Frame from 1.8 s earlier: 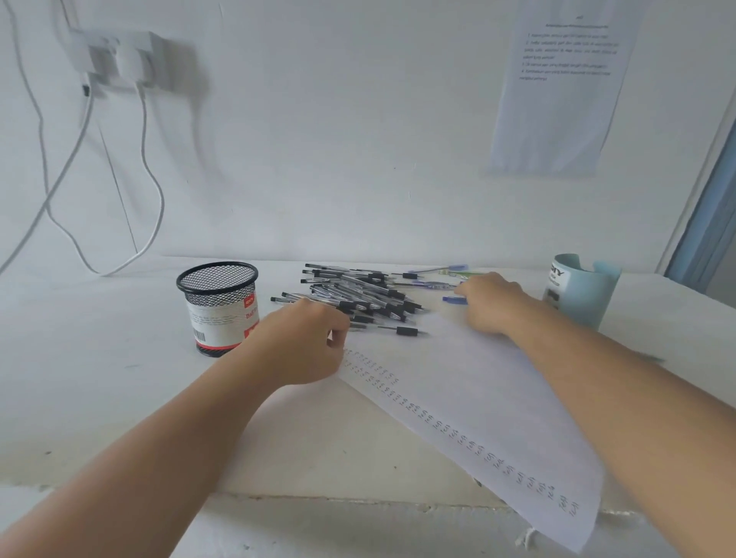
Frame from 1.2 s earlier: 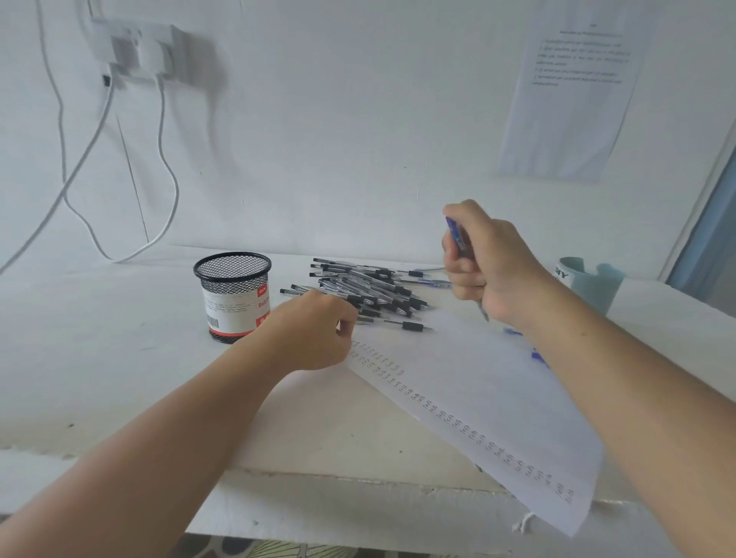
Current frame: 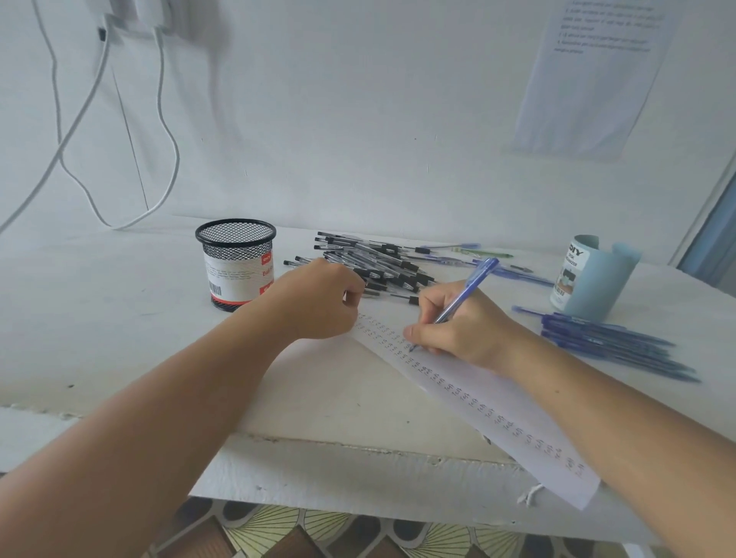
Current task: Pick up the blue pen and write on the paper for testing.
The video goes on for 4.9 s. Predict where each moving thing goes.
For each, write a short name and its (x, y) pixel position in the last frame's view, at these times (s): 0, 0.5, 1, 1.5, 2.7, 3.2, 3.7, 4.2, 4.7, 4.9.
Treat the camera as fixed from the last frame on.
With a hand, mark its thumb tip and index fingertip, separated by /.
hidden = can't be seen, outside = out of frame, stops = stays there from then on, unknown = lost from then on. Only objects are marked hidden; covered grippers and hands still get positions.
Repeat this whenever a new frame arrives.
blue retractable pen: (459, 300) (464, 299) (465, 297) (520, 242) (585, 325) hidden hidden hidden hidden hidden
blue retractable pen: (513, 273) (513, 273) (513, 273) (513, 273) (513, 273) (513, 273) (491, 264) (472, 207) (465, 279) (488, 275)
right hand: (405, 331)/(434, 334) (410, 331)/(440, 333) (416, 328)/(444, 329) (488, 281)/(494, 247) (620, 334)/(583, 324) (545, 281)/(523, 281) (507, 280)/(504, 276) (465, 207)/(469, 215) (448, 237)/(453, 266) (453, 224)/(485, 261)

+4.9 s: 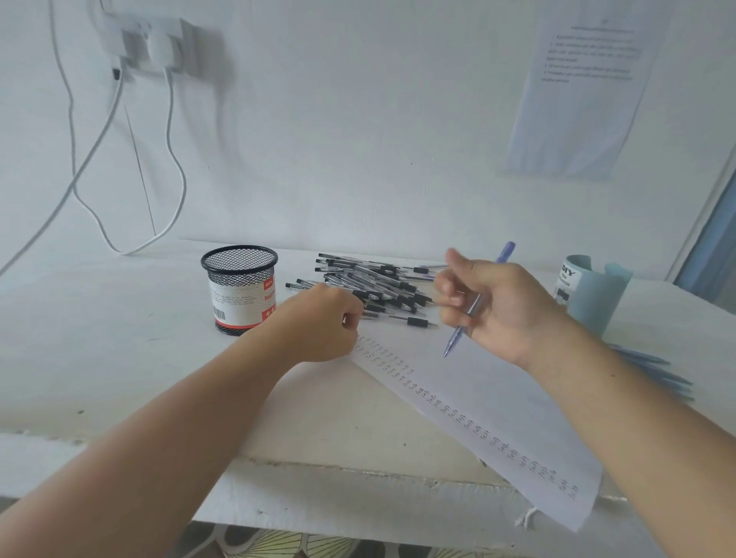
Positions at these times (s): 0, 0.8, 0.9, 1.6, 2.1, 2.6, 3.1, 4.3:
blue retractable pen: (477, 301) (467, 311) (465, 313) (461, 323) (462, 323) (497, 294) (536, 292) hidden
right hand: (445, 252)/(476, 286) (409, 343)/(419, 335) (406, 348)/(431, 348) (407, 358)/(440, 358) (411, 357)/(443, 357) (436, 303)/(465, 323) (524, 292)/(518, 300) (492, 305)/(470, 292)

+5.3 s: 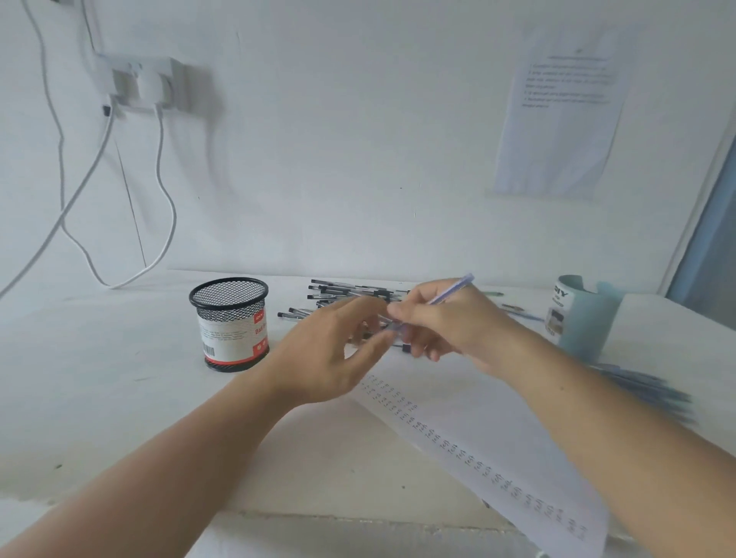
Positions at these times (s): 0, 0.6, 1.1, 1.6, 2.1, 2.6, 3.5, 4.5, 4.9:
slim blue stick pen: (435, 300) (530, 271) (453, 352) (454, 356) (456, 356) (458, 353) (454, 339) (578, 355) (581, 366)
blue pen cap: (389, 330) (369, 349) (355, 363) (356, 361) (356, 362) (356, 362) (394, 348) (545, 342) hidden
left hand: (391, 332)/(391, 325) (350, 308)/(325, 332) (369, 375)/(341, 369) (370, 370)/(342, 367) (371, 372)/(341, 368) (371, 373)/(341, 370) (383, 346)/(396, 350) (366, 354)/(370, 362) (360, 359)/(365, 367)
right hand: (390, 313)/(403, 323) (479, 271)/(506, 272) (407, 387)/(438, 386) (408, 392)/(442, 391) (410, 389)/(441, 388) (415, 385)/(443, 384) (412, 341)/(428, 350) (596, 371)/(568, 352) (604, 376)/(593, 375)

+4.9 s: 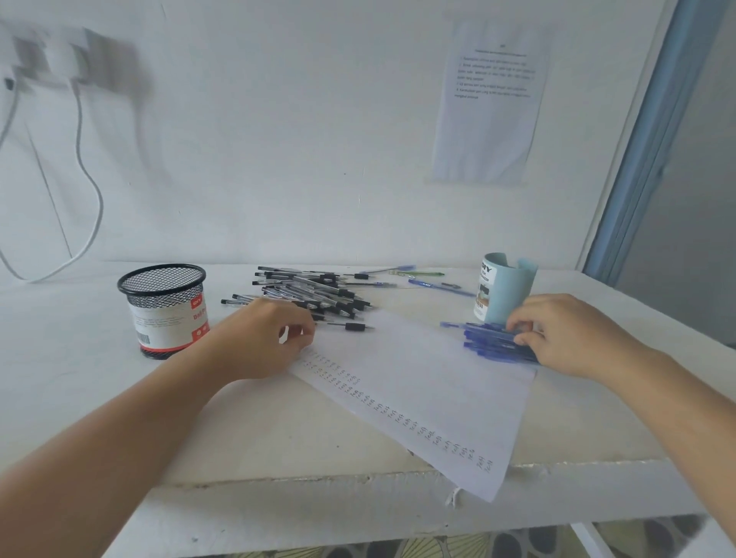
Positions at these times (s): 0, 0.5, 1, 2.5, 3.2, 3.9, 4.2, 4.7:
blue retractable pen with shiny barrel: (440, 288) (440, 288) (416, 288) (391, 323) (396, 329) (400, 327) (411, 318) (432, 286)
left hand: (303, 338)/(307, 344) (302, 340)/(304, 348) (298, 336)/(301, 345) (301, 336)/(304, 343) (302, 336)/(305, 344) (301, 337)/(305, 343) (310, 334)/(300, 344) (310, 335)/(287, 345)
right hand: (520, 339)/(511, 338) (459, 303)/(446, 302) (429, 293)/(428, 292) (351, 357)/(375, 354) (358, 363)/(384, 361) (363, 362)/(389, 355) (384, 329)/(401, 332) (432, 254)/(404, 266)

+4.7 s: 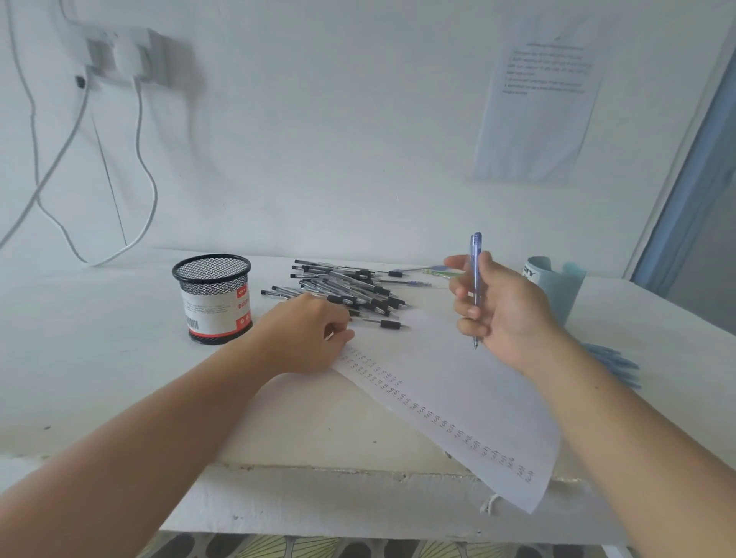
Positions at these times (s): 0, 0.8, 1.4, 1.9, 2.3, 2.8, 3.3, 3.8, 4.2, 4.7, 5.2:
blue retractable pen with shiny barrel: (476, 288) (563, 341) hidden hidden hidden hidden hidden hidden hidden hidden hidden
clear pen with pale blue end: (422, 269) (422, 269) (422, 269) (422, 269) (412, 272) (408, 216) (408, 283) (466, 260) (441, 324) (438, 334) (443, 334)
translucent pale blue pen cap: hidden (439, 267) (439, 267) (439, 267) (421, 261) (390, 249) (365, 296) (356, 324) (349, 343) stops
left hand: (348, 330)/(325, 339) (345, 330)/(321, 338) (352, 329)/(331, 335) (352, 322)/(336, 329) (351, 321)/(335, 328) (358, 310)/(345, 314) (364, 289)/(354, 314) (353, 298)/(345, 319) (364, 349)/(354, 346) stops
right hand: (476, 255)/(447, 267) (581, 343)/(565, 342) (488, 298)/(471, 300) (449, 272)/(439, 264) (423, 274)/(407, 274) (410, 209)/(414, 214) (404, 279)/(395, 262) (462, 241)/(444, 265) (395, 362)/(424, 357) (390, 368)/(425, 366) (392, 367)/(426, 365)

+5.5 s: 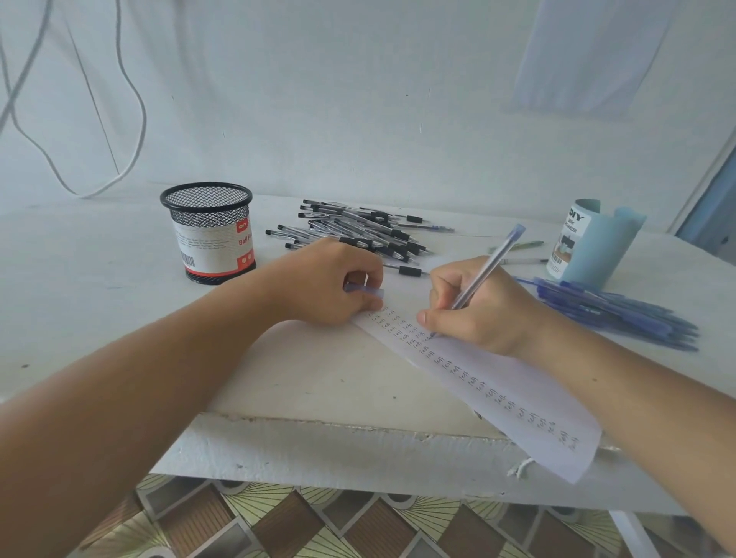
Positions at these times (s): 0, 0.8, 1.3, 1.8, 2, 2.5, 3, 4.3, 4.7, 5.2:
clear pen with pale blue end: (481, 278) (479, 259) (456, 273) (562, 184) (584, 257) (578, 284) hidden hidden hidden hidden
silver pen: (524, 261) (524, 261) (524, 261) (524, 261) (524, 261) (524, 261) (513, 255) (456, 251) (460, 272) (463, 275)
translucent pale blue pen cap: (365, 289) (379, 275) (393, 281) (523, 224) (554, 249) (555, 275) hidden hidden hidden hidden
left hand: (380, 298)/(368, 293) (390, 289)/(388, 279) (385, 282)/(392, 288) (393, 276)/(394, 249) (386, 267)/(386, 263) (373, 264)/(369, 271) (357, 272)/(363, 272) (363, 289)/(369, 285) (365, 293)/(369, 288) (364, 294)/(369, 292)
right hand: (417, 315)/(455, 314) (441, 257)/(423, 265) (403, 282)/(419, 284) (539, 204)/(526, 198) (617, 274)/(583, 266) (611, 286)/(572, 277) (520, 271)/(530, 259) (409, 296)/(436, 297) (419, 320)/(458, 313) (421, 317)/(458, 315)

